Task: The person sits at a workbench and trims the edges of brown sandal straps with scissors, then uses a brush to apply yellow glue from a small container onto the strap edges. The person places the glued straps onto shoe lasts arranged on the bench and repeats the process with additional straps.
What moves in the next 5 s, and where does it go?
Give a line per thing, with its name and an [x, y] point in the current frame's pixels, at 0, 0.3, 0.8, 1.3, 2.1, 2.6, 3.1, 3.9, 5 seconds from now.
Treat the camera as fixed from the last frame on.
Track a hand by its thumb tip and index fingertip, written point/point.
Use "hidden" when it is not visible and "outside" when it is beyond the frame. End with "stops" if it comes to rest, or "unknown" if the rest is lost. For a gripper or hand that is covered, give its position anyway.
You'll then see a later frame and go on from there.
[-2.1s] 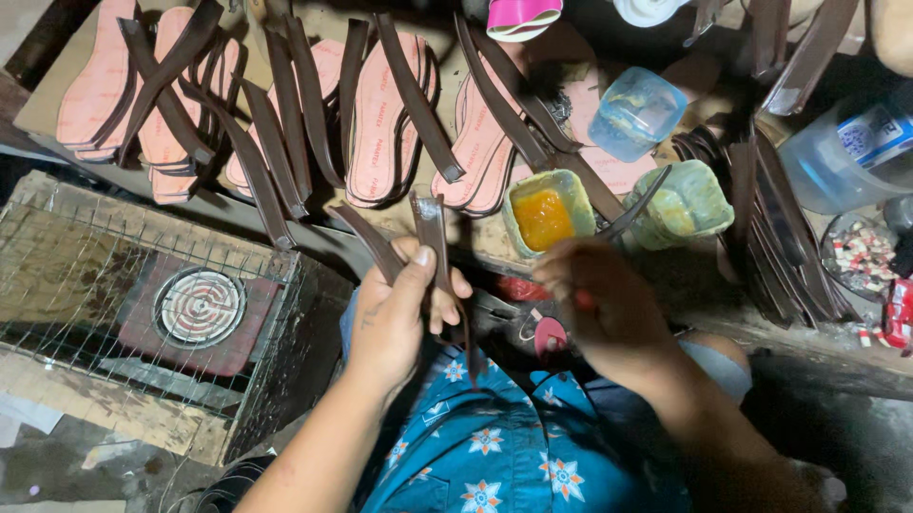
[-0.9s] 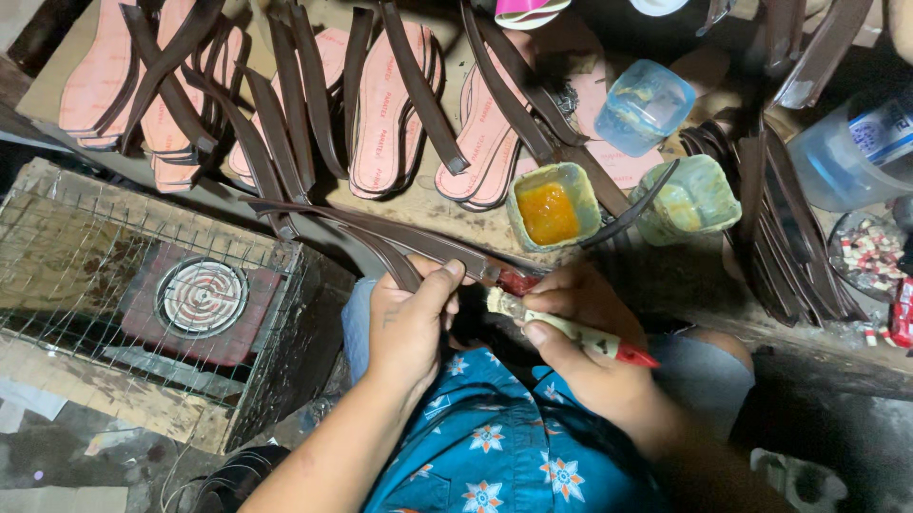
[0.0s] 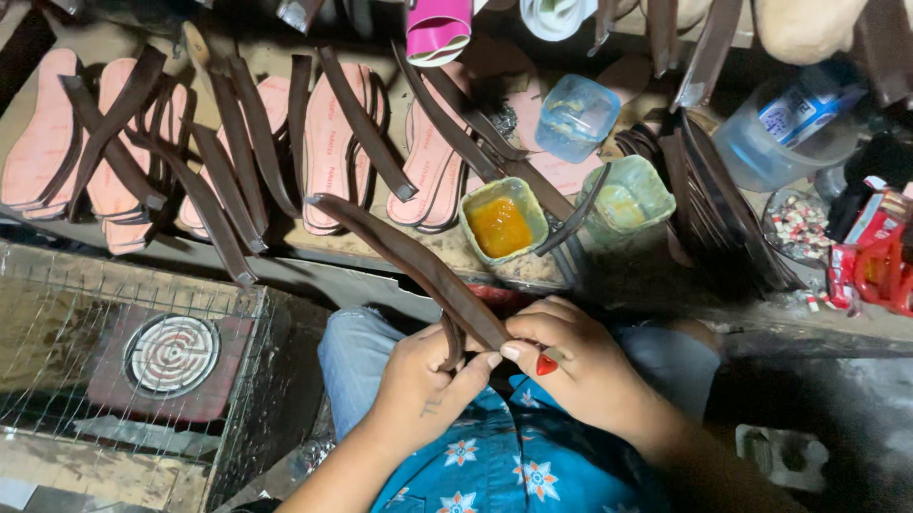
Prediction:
glue brush with cream handle and red tip: [548, 362] [617, 342] [713, 291] [614, 43] hidden hidden hidden [521, 217] [545, 264]
brown sandal strap: [417, 266] [508, 189] [611, 144] outside hidden hidden hidden hidden hidden
brown sandal strap: [452, 339] [445, 299] [447, 306] [396, 316] [405, 319] [409, 319] [396, 298] [448, 295] [460, 295]
left hand: [490, 361]/[496, 346] [448, 334]/[449, 326] [443, 341]/[450, 329] [399, 344]/[404, 325] [405, 347]/[410, 331] [410, 348]/[416, 334] [392, 312]/[402, 301] [448, 304]/[459, 284] [465, 298]/[481, 282]
right hand: [508, 350]/[505, 333] [578, 325]/[585, 316] [652, 286]/[645, 270] [594, 57]/[578, 19] unknown

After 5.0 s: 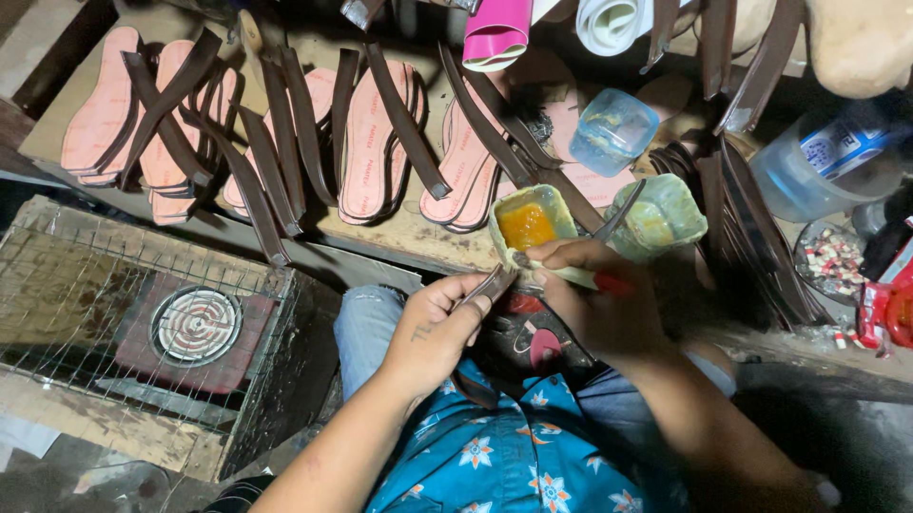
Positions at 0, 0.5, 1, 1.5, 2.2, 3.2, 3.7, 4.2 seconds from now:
glue brush with cream handle and red tip: [571, 274] [592, 286] [533, 329] [546, 304] [548, 294] [644, 339] [617, 338] [688, 354]
brown sandal strap: [482, 296] [437, 327] [422, 288] [379, 271] [387, 270] hidden hidden hidden
left hand: [487, 299]/[503, 285] [450, 319]/[462, 320] [462, 330]/[467, 309] [431, 280]/[430, 266] [446, 284]/[445, 268] outside unknown
right hand: [546, 283]/[553, 270] [568, 283]/[562, 281] [503, 345]/[501, 331] [555, 309]/[550, 289] [542, 292]/[546, 276] [613, 330]/[610, 314] [603, 337]/[599, 324] [668, 333]/[652, 326]

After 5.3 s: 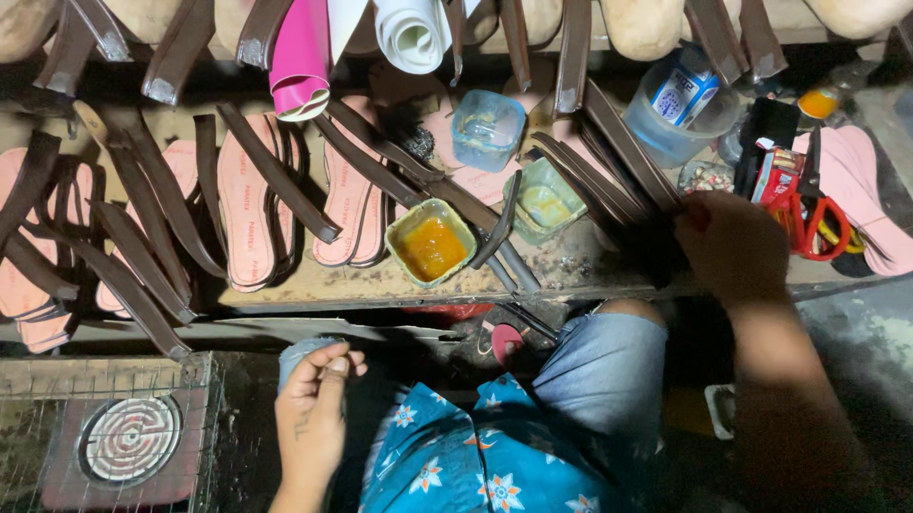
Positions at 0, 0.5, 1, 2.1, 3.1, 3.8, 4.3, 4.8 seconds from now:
glue brush with cream handle and red tip: hidden [512, 333] [452, 227] [503, 273] [503, 284] [523, 276] [464, 326] [478, 312]
brown sandal strap: [631, 154] [372, 341] [397, 300] [407, 313] [398, 323] [365, 270] [243, 299] [237, 298]
left hand: [341, 362]/[348, 350] [374, 329]/[373, 295] [418, 320]/[421, 296] [407, 317]/[423, 302] [404, 312]/[411, 300] [423, 332]/[421, 308] [341, 297]/[341, 291] [342, 302]/[338, 285]
right hand: [681, 219]/[691, 206] [498, 336]/[483, 318] [451, 240]/[450, 225] [480, 294]/[484, 279] [468, 279]/[464, 274] [471, 279]/[455, 270] [446, 332]/[439, 319] [456, 316]/[454, 296]

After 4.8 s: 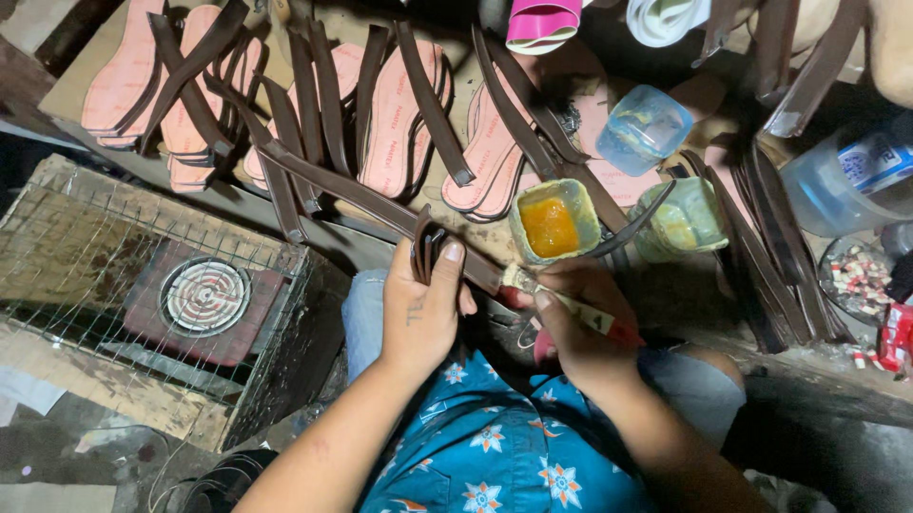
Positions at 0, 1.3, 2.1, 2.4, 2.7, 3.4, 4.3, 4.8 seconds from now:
glue brush with cream handle and red tip: [571, 306] [651, 337] [668, 295] [572, 223] [555, 224] [640, 297] [614, 319] [549, 342]
brown sandal strap: [374, 208] [99, 65] [113, 75] stops
left hand: [456, 248]/[453, 231] [110, 95]/[91, 86] [77, 74]/[87, 73] [357, 266]/[367, 267] [380, 278]/[408, 290] [472, 299]/[470, 277] [486, 306]/[478, 290] [488, 288]/[482, 272]
right hand: [547, 302]/[551, 282] [621, 327]/[618, 316] [618, 282]/[614, 268] [556, 233]/[559, 215] [555, 233]/[556, 229] [597, 290]/[611, 270] [577, 307]/[583, 297] [520, 333]/[511, 313]

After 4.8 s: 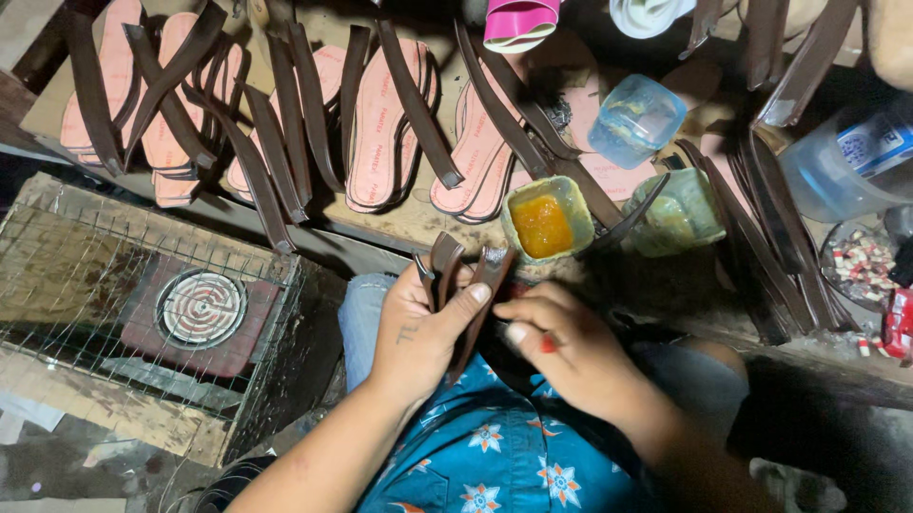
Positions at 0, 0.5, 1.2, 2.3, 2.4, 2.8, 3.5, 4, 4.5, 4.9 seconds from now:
glue brush with cream handle and red tip: [546, 343] [612, 293] [545, 320] [599, 325] [602, 327] [626, 285] [580, 211] [589, 259] [600, 257] [511, 323]
brown sandal strap: [478, 306] [516, 243] [364, 234] [379, 107] [380, 104] [349, 78] [361, 105] stops
brown sandal strap: hidden hidden hidden hidden hidden hidden [419, 300] [470, 278] [476, 284] [503, 262]
brown sandal strap: hidden hidden hidden hidden hidden hidden [406, 358] [438, 350] [438, 351] [464, 259]
left hand: [482, 291]/[475, 275] [509, 338]/[499, 343] [434, 261]/[430, 258] [384, 128]/[378, 124] [384, 119]/[376, 121] [382, 104]/[353, 111] [428, 245]/[450, 254] [486, 278]/[487, 256] [480, 283]/[489, 264] [494, 260]/[499, 231]
right hand: [517, 335]/[507, 315] [563, 279]/[551, 262] [520, 314]/[521, 300] [571, 324]/[573, 304] [575, 325]/[575, 305] [590, 280]/[591, 268] [568, 224]/[566, 214] [560, 263]/[564, 249] [564, 258]/[570, 245] [480, 342]/[489, 324]

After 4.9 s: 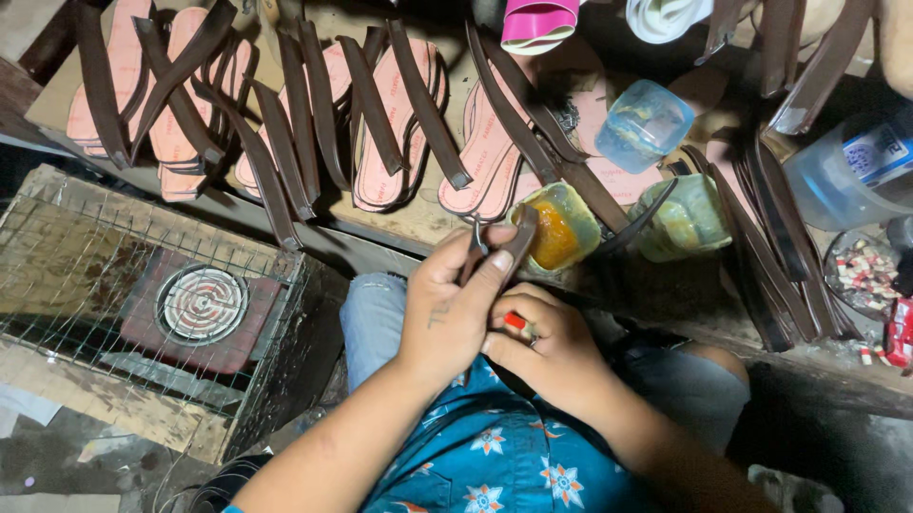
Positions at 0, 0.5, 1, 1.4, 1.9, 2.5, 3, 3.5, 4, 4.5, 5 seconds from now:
glue brush with cream handle and red tip: [516, 325] [606, 286] [557, 311] [574, 321] [608, 307] [643, 335] [640, 344] [614, 255] [575, 230] [683, 259] [610, 284]
brown sandal strap: [511, 264] [495, 239] [375, 227] [371, 228] [331, 157] [447, 111] [500, 120] [462, 125] stops
brown sandal strap: [472, 259] [489, 308] [407, 271] [402, 270] [377, 232] [431, 166] [462, 150] [471, 168] [487, 270] [479, 279] [497, 302]
left hand: [502, 261]/[507, 233] [508, 322]/[511, 308] [435, 246]/[428, 242] [431, 247]/[420, 229] [402, 228]/[403, 225] [425, 188]/[427, 173] [442, 170]/[449, 154] [460, 197]/[446, 168] [515, 269]/[508, 253] [496, 278]/[498, 266] [523, 302]/[539, 297]
right hand: [485, 343]/[495, 325] [573, 285]/[570, 263] [557, 319]/[552, 303] [561, 318]/[562, 296] [593, 303]/[593, 286] [625, 329]/[622, 311] [629, 341]/[621, 325] [607, 267]/[611, 247] [576, 239]/[570, 231] [636, 253]/[658, 235] [585, 290]/[593, 270]

